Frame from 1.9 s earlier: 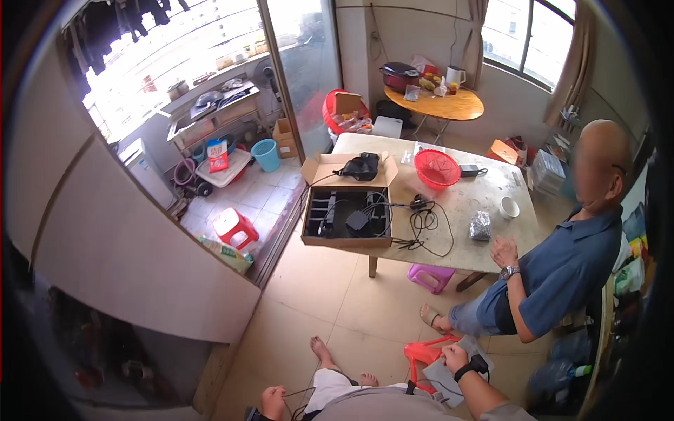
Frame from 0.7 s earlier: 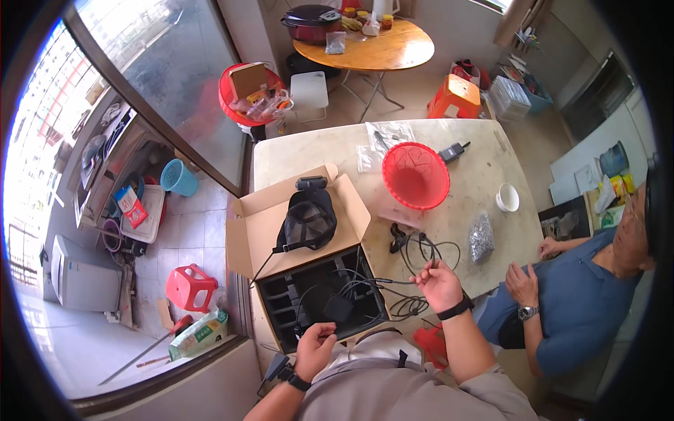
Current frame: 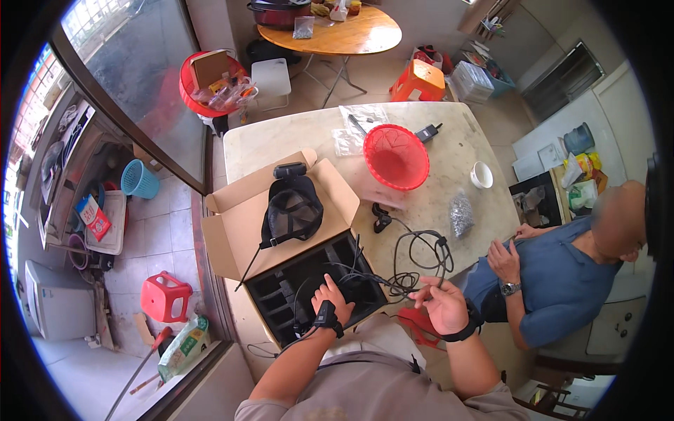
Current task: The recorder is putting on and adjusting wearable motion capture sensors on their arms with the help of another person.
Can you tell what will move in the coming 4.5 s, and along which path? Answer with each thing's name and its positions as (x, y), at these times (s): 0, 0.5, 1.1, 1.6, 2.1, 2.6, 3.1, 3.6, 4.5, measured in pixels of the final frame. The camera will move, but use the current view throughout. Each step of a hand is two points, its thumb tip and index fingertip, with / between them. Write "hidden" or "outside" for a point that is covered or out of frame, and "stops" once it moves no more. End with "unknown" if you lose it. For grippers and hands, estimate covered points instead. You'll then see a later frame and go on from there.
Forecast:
black square hub unit: (331, 295) (333, 302) (324, 299) (321, 299) (320, 297) (316, 299) (320, 299) stops
tangled black cables: (416, 263) (422, 258) (397, 265) (399, 255) stops
left hand: (352, 306)/(324, 278) (340, 305)/(315, 285) (337, 306)/(312, 285) (337, 309)/(316, 288) (327, 312)/(305, 285) (322, 312)/(301, 283) (327, 311)/(305, 283) (329, 310)/(308, 285) (332, 310)/(311, 285)
right hand: (433, 289)/(422, 278) (456, 266)/(448, 258) (402, 248)/(401, 250) (398, 256)/(398, 253) (436, 284)/(445, 273) (473, 322)/(485, 318) (475, 316)/(480, 316) (489, 299)/(491, 303) (480, 291)/(486, 287)

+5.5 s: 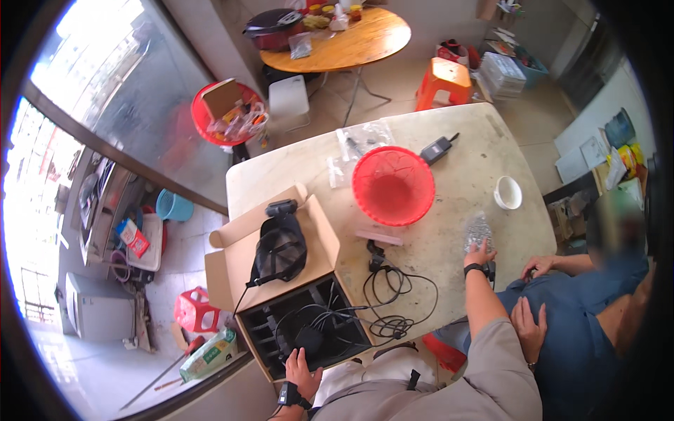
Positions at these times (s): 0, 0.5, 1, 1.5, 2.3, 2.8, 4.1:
black square hub unit: (310, 339) (310, 339) (314, 338) (308, 364) (370, 375) (444, 364) (491, 354)
tangled black cables: (396, 300) (396, 300) (396, 300) (396, 300) (394, 299) (399, 296) (409, 288)
left hand: (320, 370)/(300, 350) (288, 363)/(272, 352) (288, 357)/(283, 352) (290, 359)/(280, 351) (371, 375)/(367, 350) (449, 362)/(448, 339) (498, 366)/(486, 340)
right hand: (470, 244)/(485, 236) (404, 295)/(418, 274) (312, 350)/(307, 322) (312, 383)/(304, 352) (358, 401)/(375, 376) (433, 384)/(465, 354) (478, 376)/(485, 365)

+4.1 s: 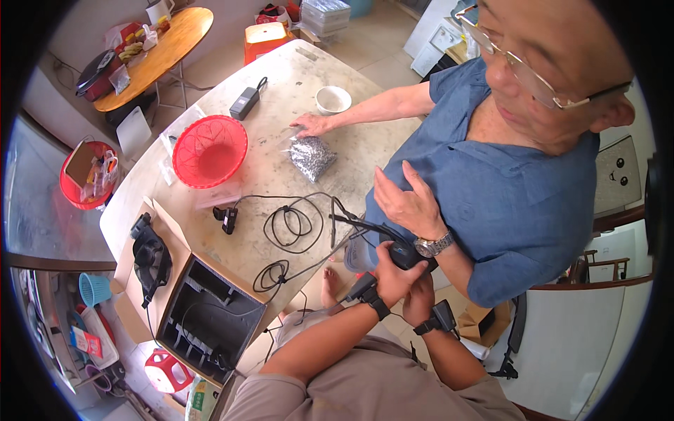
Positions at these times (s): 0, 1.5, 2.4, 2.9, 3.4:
black square hub unit: (404, 254) (404, 248) (417, 253) (426, 256) (417, 255)
tangled black cables: (292, 234) (292, 244) (301, 245) (302, 246) (296, 248)
left hand: (421, 262)/(390, 243) (424, 280)/(416, 251) (425, 270)/(414, 255) (415, 295)/(424, 273) (416, 285)/(421, 265)
right hand: (408, 283)/(406, 268) (416, 287)/(412, 273) (416, 249)/(404, 255) (442, 251)/(434, 248) (420, 249)/(408, 252)

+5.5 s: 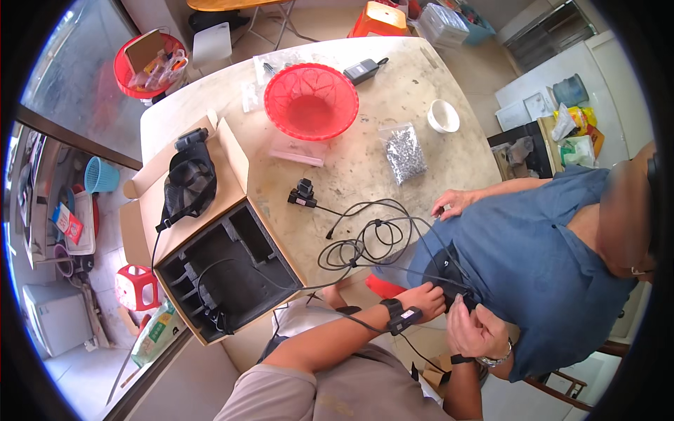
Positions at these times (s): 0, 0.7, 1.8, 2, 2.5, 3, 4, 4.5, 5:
black square hub unit: (463, 299) (466, 291) (461, 288) (463, 283) (455, 294) (457, 298) hidden hidden hidden
left hand: (431, 310)/(437, 303) (432, 309)/(435, 303) (424, 298)/(426, 292) (424, 298)/(428, 290) (428, 304)/(439, 288) (433, 304)/(444, 293) (443, 287)/(439, 272) (451, 294)/(439, 275) (451, 314)/(433, 302)
right hand: (470, 301)/(464, 297) (462, 305)/(459, 300) (455, 304)/(448, 299) (462, 298)/(459, 292) (452, 304)/(444, 299) (443, 313)/(430, 308) (447, 317)/(435, 308) (449, 310)/(440, 306) (455, 315)/(443, 311)

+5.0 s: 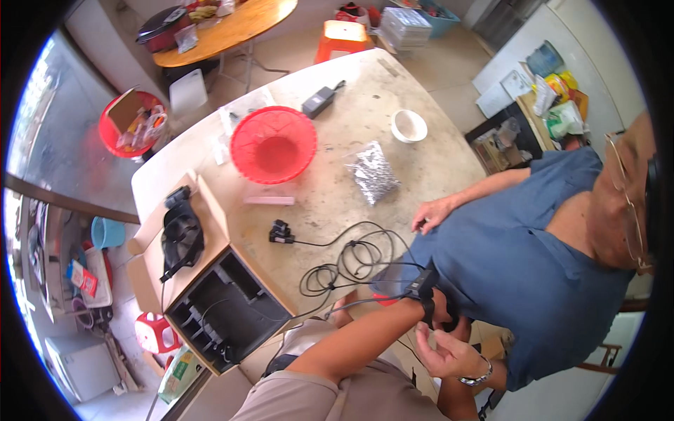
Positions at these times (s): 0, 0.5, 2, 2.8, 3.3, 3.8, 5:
left hand: (447, 322)/(429, 312) (445, 306)/(441, 304) (438, 312)/(438, 307) (430, 310)/(431, 305) (434, 312)/(435, 306) (439, 313)/(442, 307) (437, 323)/(443, 316)
right hand: (436, 329)/(420, 327) (450, 312)/(440, 310) (451, 304)/(438, 300) (450, 302)/(442, 301) (442, 308)/(431, 308) (434, 308)/(424, 310) (440, 301)/(429, 303)

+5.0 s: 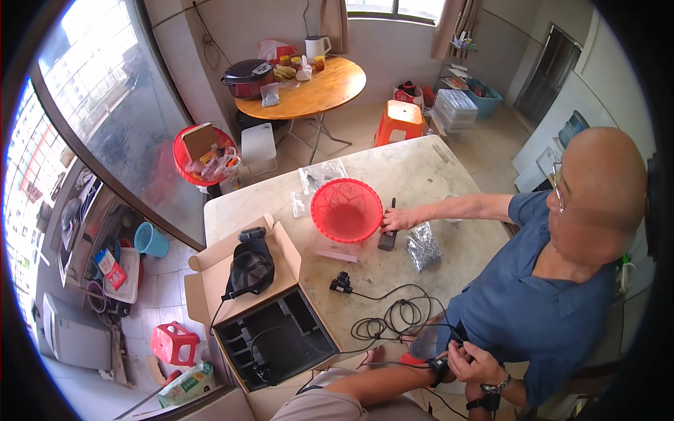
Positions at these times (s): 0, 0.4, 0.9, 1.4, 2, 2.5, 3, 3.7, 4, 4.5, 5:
black wrist camera with strap: (261, 372) (261, 372) (261, 372) (270, 373) (259, 372) (263, 359) (302, 355) (380, 359) (385, 349) (378, 331) (419, 359)
left hand: (460, 370)/(465, 366) (443, 378)/(450, 369) (297, 386)/(291, 377) (278, 377)/(268, 370) (266, 375)/(263, 368) (274, 380)/(263, 335) (286, 353)/(300, 325) (366, 348)/(385, 316) (373, 367)/(369, 328) (399, 342)/(391, 325) (409, 362)/(427, 341)
right hand: (465, 342)/(457, 343) (466, 369)/(471, 362) (367, 378)/(370, 374) (275, 379)/(286, 367) (272, 379)/(270, 371) (283, 377)/(284, 353) (315, 391)/(318, 360) (393, 391)/(387, 382) (401, 375)/(398, 370) (414, 372)/(418, 357) (438, 351)/(440, 336)

